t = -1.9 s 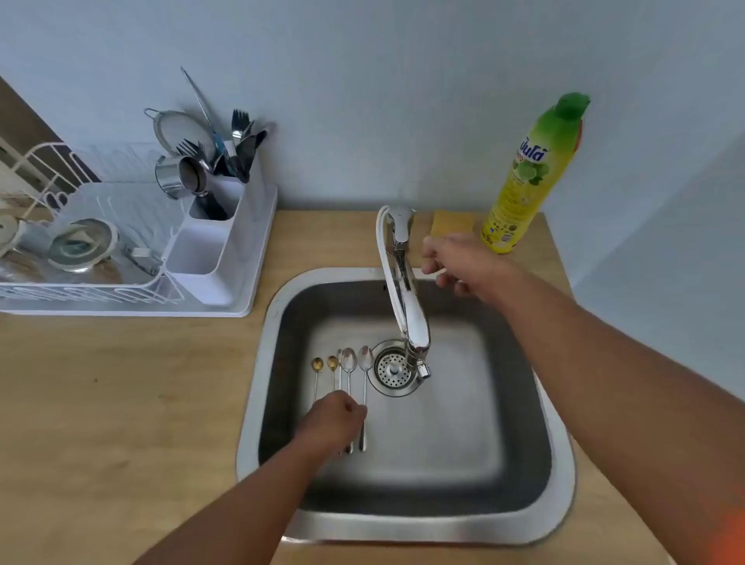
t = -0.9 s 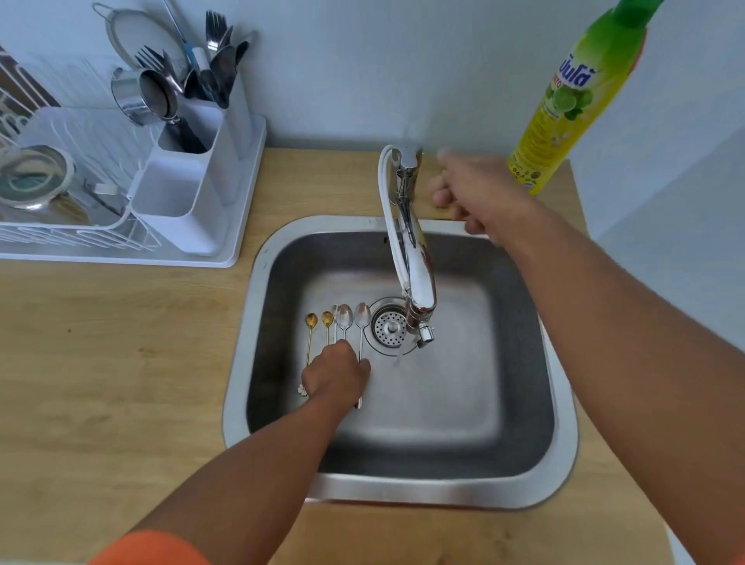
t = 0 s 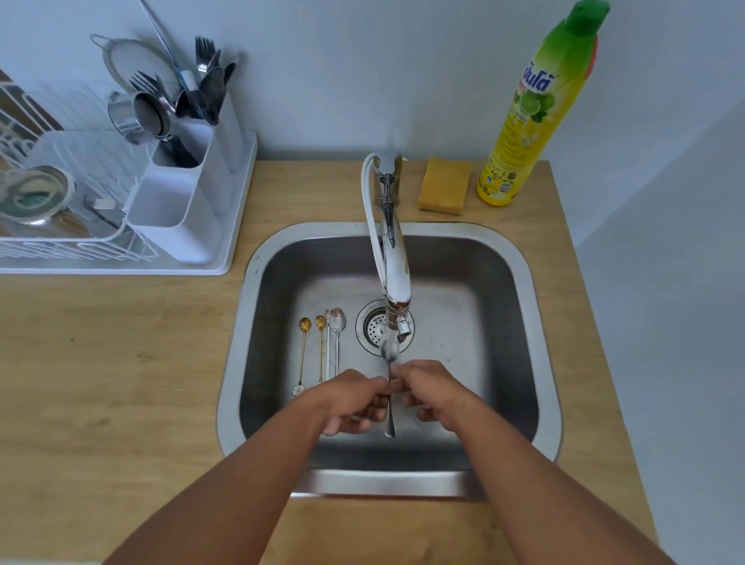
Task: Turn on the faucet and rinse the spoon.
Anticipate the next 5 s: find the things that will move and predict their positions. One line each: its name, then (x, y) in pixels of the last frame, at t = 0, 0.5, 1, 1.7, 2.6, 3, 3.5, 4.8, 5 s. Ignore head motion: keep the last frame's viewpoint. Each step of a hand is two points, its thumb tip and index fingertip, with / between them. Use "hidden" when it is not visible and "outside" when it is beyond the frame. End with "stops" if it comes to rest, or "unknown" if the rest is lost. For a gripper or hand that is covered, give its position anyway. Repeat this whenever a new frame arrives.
long silver spoon: (389, 384) (409, 389) (421, 394) (422, 394) (422, 394) (423, 377) (424, 384) (425, 391) (426, 392)
left hand: (391, 385)/(388, 400) (397, 344)/(389, 352) (387, 347)/(394, 348) (401, 350)/(400, 357) (372, 317)/(410, 339) (385, 330)/(395, 346) (380, 330)/(394, 337) (392, 346)/(393, 342) (398, 362)/(389, 338)
right hand: (393, 371)/(390, 380) (403, 376)/(402, 386) (411, 371)/(409, 383) (413, 372)/(414, 386) (408, 373)/(409, 387) (409, 368)/(407, 379) (411, 366)/(409, 377) (417, 374)/(414, 387) (417, 375)/(416, 389)

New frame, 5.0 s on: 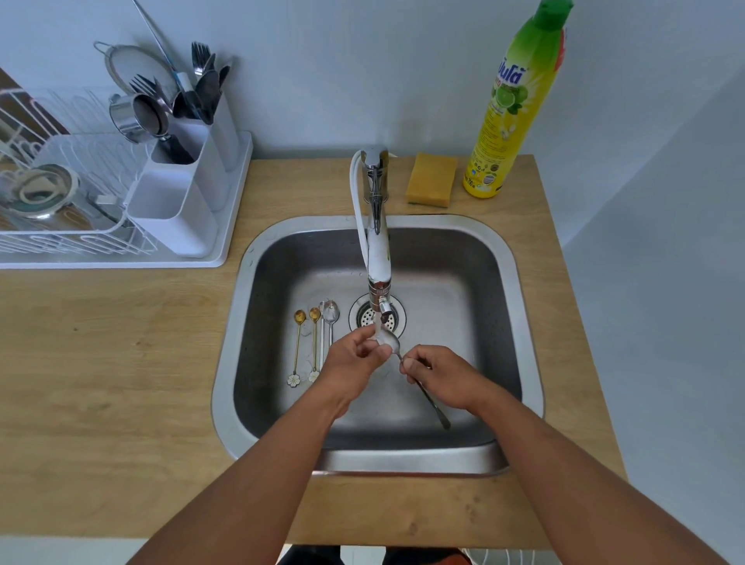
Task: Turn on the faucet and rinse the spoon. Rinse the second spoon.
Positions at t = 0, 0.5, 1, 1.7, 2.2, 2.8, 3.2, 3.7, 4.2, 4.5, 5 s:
long silver spoon: (414, 377) (407, 374) (393, 365) (368, 360) (376, 357) (365, 349) (378, 350) (377, 359) (416, 356) stops
left hand: (387, 349)/(379, 326) (392, 330)/(379, 319) (367, 336)/(382, 344) (368, 345)/(381, 357) (377, 343)/(387, 360) (372, 331)/(382, 349) (383, 338)/(388, 351) (374, 360)/(390, 369) (357, 378)/(360, 388) (333, 358)/(329, 365) (332, 343)/(327, 356)
right hand: (406, 361)/(405, 375) (395, 358)/(392, 367) (388, 355)/(387, 357) (377, 337)/(377, 336) (388, 341)/(389, 339) (377, 330)/(378, 330) (383, 327)/(382, 330) (378, 337)/(377, 340) (419, 344)/(415, 349) (421, 345)/(417, 349) (411, 342)/(416, 351)

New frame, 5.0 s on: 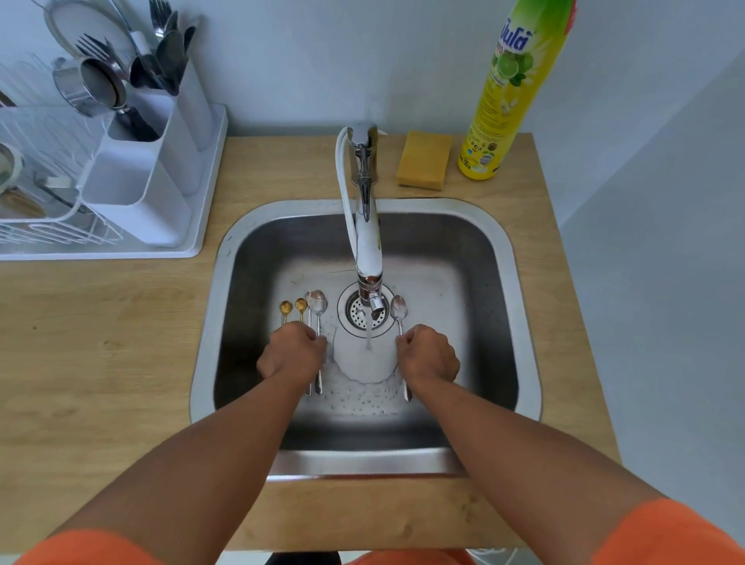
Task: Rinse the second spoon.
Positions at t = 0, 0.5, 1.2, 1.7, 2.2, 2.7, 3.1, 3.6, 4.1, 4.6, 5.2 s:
long silver spoon: (319, 341) (328, 351) (383, 369) (404, 368) (405, 371) (404, 365) (402, 360) (406, 366) (405, 367) (408, 366) (409, 361)
left hand: (320, 335)/(315, 349) (329, 343)/(317, 355) (381, 362)/(374, 372) (370, 321)/(364, 327) (371, 331)/(369, 329) (355, 328)/(369, 328) (357, 307)/(369, 334) (379, 327)/(384, 322) (357, 311)/(366, 322) (379, 329)/(372, 336) (355, 316)/(364, 328)
right hand: (403, 333)/(408, 341) (394, 331)/(400, 342) (369, 339)/(372, 346) (380, 340)/(390, 358) (381, 344)/(391, 360) (383, 341)/(388, 354) (376, 340)/(384, 353) (388, 343)/(389, 355) (380, 340)/(380, 358) (383, 345)/(386, 362) (384, 338)/(384, 352)

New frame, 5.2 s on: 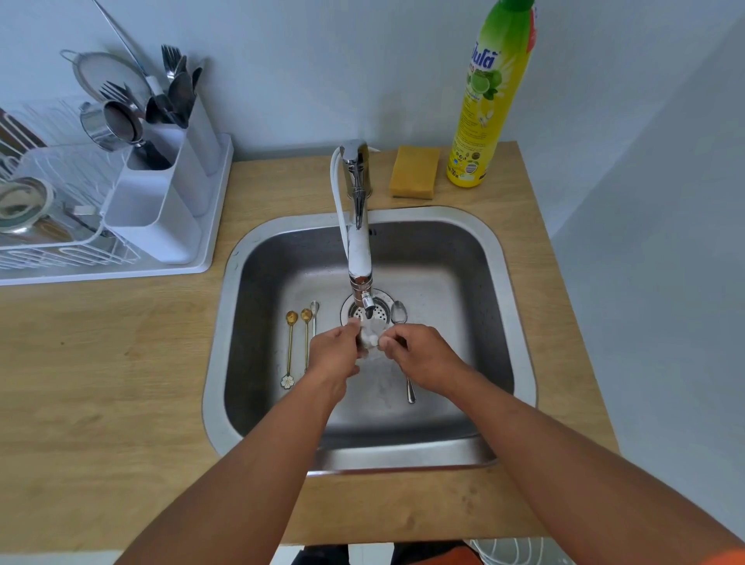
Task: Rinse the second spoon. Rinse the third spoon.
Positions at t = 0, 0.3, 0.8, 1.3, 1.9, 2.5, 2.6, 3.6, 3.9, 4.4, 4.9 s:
long silver spoon: (407, 361) (408, 356) (405, 360) (390, 374) (374, 340) (377, 334) (376, 334) (385, 331) (424, 331) (421, 350) (419, 347)
left hand: (355, 321)/(365, 332) (363, 329)/(366, 321) (356, 315)/(364, 322) (358, 325)/(365, 331) (368, 360)/(378, 369) (356, 361)/(372, 376) (357, 354)/(373, 370) (379, 364)/(386, 370) (339, 357)/(340, 356) (312, 342)/(309, 346) (315, 347)/(308, 361)
right hand: (384, 341)/(384, 354) (386, 331)/(387, 349) (384, 334)/(384, 350) (377, 340)/(378, 354) (378, 311)/(379, 317) (385, 310)/(382, 315) (386, 310)/(383, 315) (386, 307)/(382, 307) (422, 308)/(418, 315) (423, 326)/(422, 336) (417, 324)/(420, 331)

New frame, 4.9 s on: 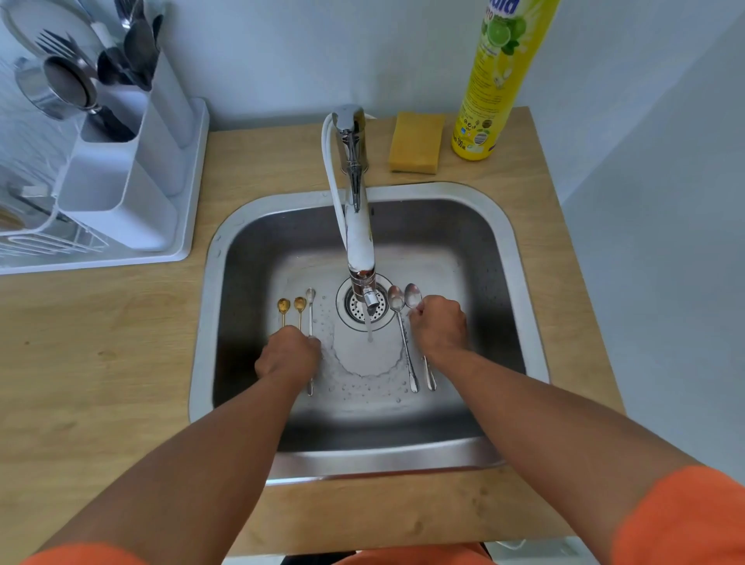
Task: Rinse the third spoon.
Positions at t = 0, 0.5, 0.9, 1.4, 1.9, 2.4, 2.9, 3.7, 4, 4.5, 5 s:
thin silver spoon with small bowl: (311, 341) (312, 342) (319, 353) (327, 359) (369, 364) (391, 372) (411, 366) (402, 378) (399, 370) (401, 359) (399, 358)
left hand: (310, 337)/(303, 352) (313, 335)/(311, 347) (317, 343)/(314, 359) (328, 348)/(321, 358) (364, 347)/(375, 361) (358, 325)/(365, 335) (361, 320)/(364, 317) (365, 327)/(378, 319) (365, 310)/(384, 311) (370, 303)/(379, 310) (359, 304)/(375, 316)
right hand: (419, 310)/(422, 318) (401, 309)/(410, 306) (407, 324)/(412, 330) (407, 322)/(415, 327) (371, 335)/(372, 347) (379, 341)/(383, 350) (390, 339)/(395, 349) (381, 346)/(386, 357) (381, 340)/(391, 353) (386, 336)/(384, 348) (386, 337)/(385, 352)

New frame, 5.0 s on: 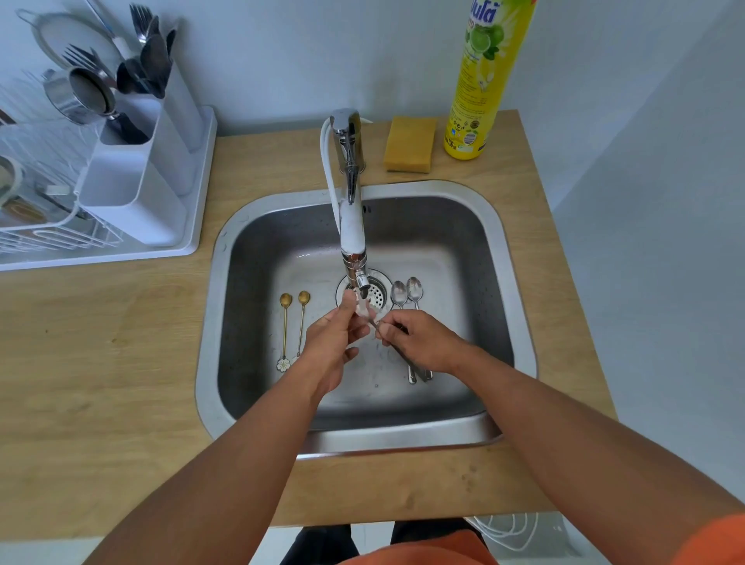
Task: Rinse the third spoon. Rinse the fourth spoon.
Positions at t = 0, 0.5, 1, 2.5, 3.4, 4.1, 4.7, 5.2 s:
thin silver spoon with small bowl: (392, 343) (366, 357) (373, 333) (357, 327) (421, 315) (432, 330) stops
gold spoon with flower-shaped end: (302, 330) (302, 330) (302, 330) (302, 330) (302, 330) (306, 330) (328, 342) (368, 349)
left hand: (356, 295)/(372, 306) (367, 295)/(362, 300) (366, 326)/(380, 335) (359, 317)/(369, 333) (324, 331)/(327, 335) (305, 326)/(305, 339) (325, 339)/(322, 362) (367, 338)/(360, 364)
right hand: (382, 327)/(381, 340) (364, 327)/(361, 338) (371, 302)/(369, 308) (365, 308)/(364, 308) (429, 295)/(423, 306) (436, 313)/(437, 321) (386, 307)/(387, 322) (361, 329)/(366, 337)

